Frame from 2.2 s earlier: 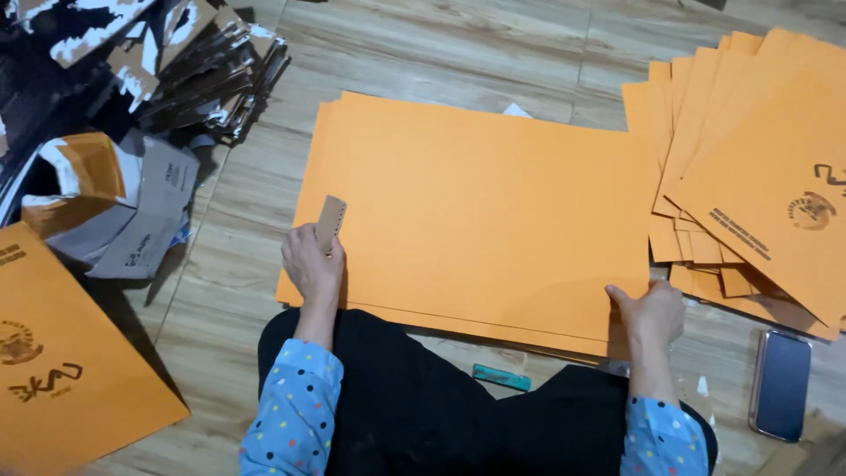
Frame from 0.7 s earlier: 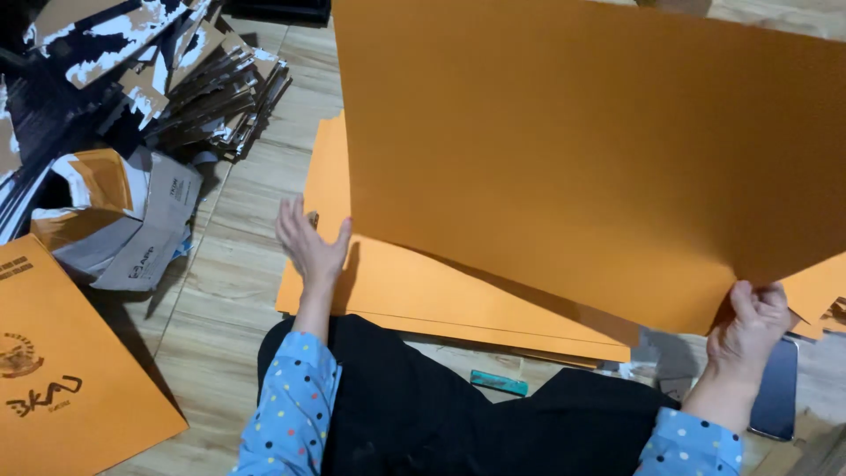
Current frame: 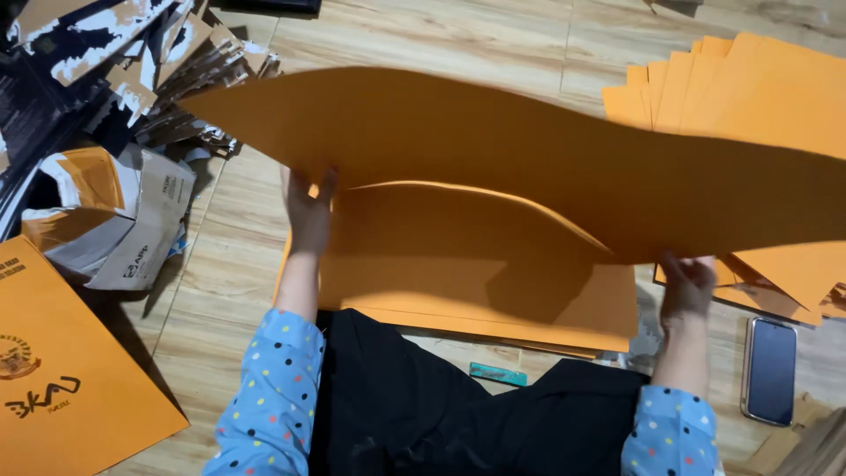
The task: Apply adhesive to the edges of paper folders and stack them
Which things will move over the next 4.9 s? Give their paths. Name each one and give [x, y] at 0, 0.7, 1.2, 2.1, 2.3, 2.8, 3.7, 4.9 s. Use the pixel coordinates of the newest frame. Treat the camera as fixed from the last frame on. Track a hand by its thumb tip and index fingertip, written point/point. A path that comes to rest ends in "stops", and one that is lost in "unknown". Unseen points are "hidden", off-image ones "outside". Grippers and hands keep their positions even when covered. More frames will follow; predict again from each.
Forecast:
orange printed paper folder: [516, 159] [561, 132] [499, 201] [467, 193] [470, 192] stops
small brown cardboard strip: [299, 227] [299, 227] [299, 227] [299, 227] [299, 227] [297, 226] [293, 225] [370, 250]
left hand: [333, 172]/[305, 147] [369, 211]/[353, 194] [392, 245]/[389, 239] [405, 251]/[399, 241] [405, 249]/[398, 242] [317, 237]/[323, 208] [291, 263]/[303, 210] [384, 296]/[384, 231]
right hand: [658, 253]/[685, 226] [704, 257]/[719, 254] [525, 242]/[529, 239] [496, 245]/[524, 206] [496, 246]/[527, 207] [504, 245]/[537, 208] stops

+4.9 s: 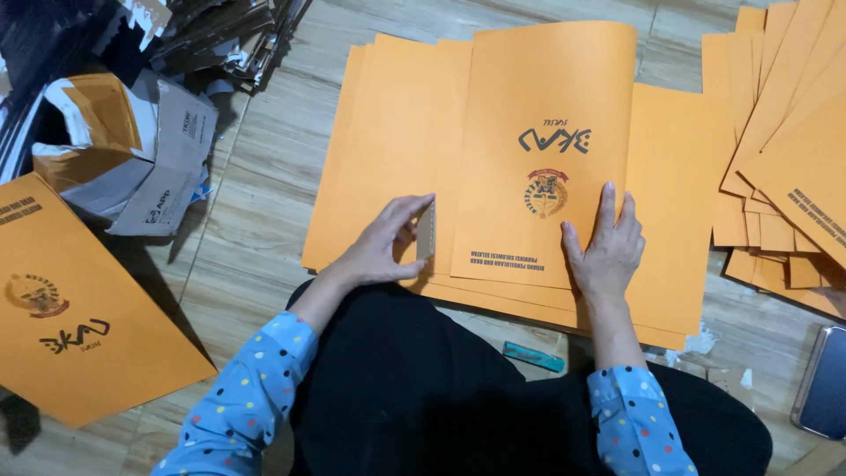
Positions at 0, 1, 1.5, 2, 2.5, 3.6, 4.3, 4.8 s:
small brown cardboard strip: [426, 233] [440, 219] [440, 235] [431, 244] stops
left hand: [424, 270]/[430, 197] [443, 232]/[432, 191] [412, 255]/[461, 210] [427, 278]/[435, 215] [429, 276]/[429, 221] [437, 271]/[433, 234] [441, 275]/[431, 237] [439, 279]/[433, 236]

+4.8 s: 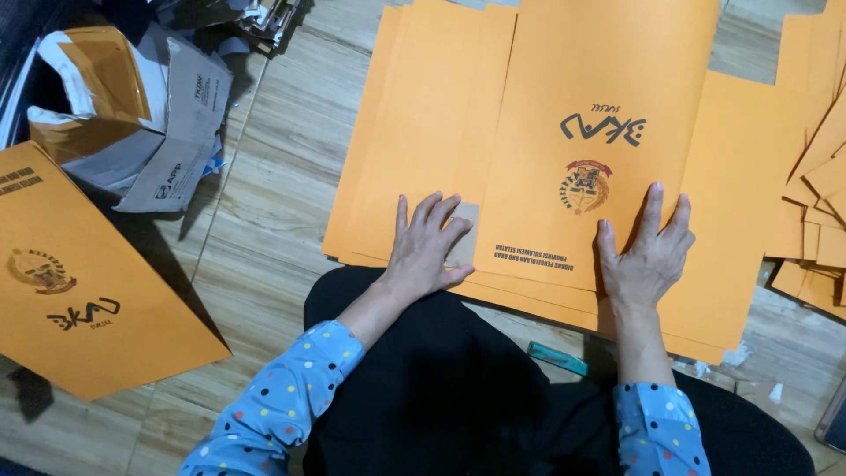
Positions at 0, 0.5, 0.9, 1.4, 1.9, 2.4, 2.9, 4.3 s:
left hand: [468, 274]/[465, 230] [468, 273]/[465, 229] [468, 274]/[466, 229] [462, 275]/[466, 224] [451, 280]/[468, 223] [458, 285]/[467, 225] [467, 274]/[466, 226] [478, 268]/[472, 237]

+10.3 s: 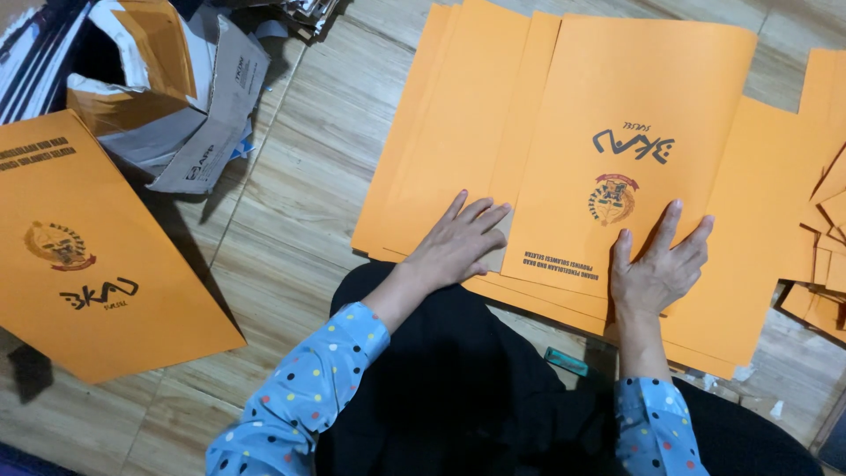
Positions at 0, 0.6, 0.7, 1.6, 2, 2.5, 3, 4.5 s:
small brown cardboard strip: [498, 241] [488, 236] [488, 238] [489, 238] [489, 235] [494, 238] [502, 241] [565, 254]
left hand: [482, 273]/[495, 247] [507, 277]/[502, 252] [509, 277]/[503, 251] [496, 263]/[499, 256] [498, 263]/[500, 255] [496, 260]/[499, 254] [497, 259]/[500, 256] [554, 282]/[589, 238]

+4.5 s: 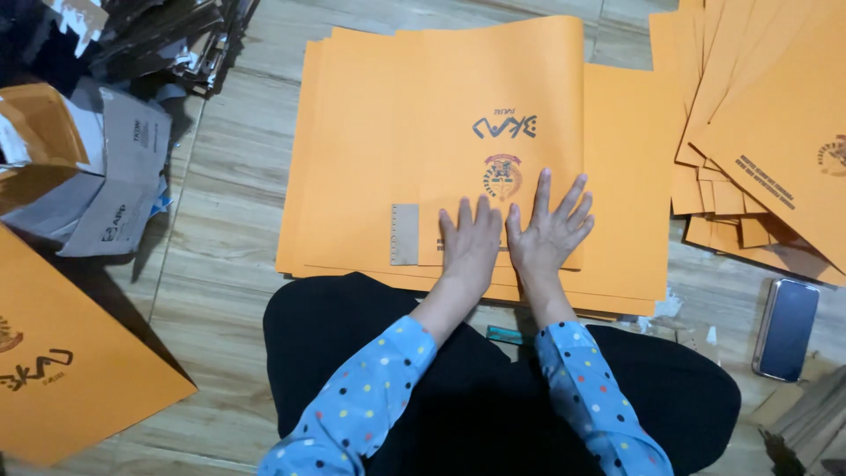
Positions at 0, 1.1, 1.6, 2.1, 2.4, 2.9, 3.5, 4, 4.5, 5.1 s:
orange printed paper folder: [497, 148] [497, 137] [494, 150] [494, 150] [494, 150] [494, 151] [466, 152] [467, 145] stops
small teal tool: [505, 336] [505, 336] [505, 336] [505, 336] [505, 336] [504, 330] [502, 322] [530, 229] [575, 82] [574, 79]
left hand: [472, 261]/[493, 214] [482, 241]/[519, 195] [486, 238]/[517, 199] [485, 239]/[518, 199] [483, 232]/[518, 197] [563, 241]/[584, 218] [512, 272]/[527, 249] [502, 275]/[519, 203] [500, 234]/[520, 199] [495, 237]/[520, 199]
right hand: [513, 205]/[546, 171] [571, 208]/[650, 181] [569, 88]/[655, 55] [575, 158]/[639, 106] [574, 281]/[631, 219] [526, 329]/[530, 322] [507, 334]/[504, 314] [537, 240]/[535, 222] [579, 92]/[585, 75] [577, 94]/[584, 78]

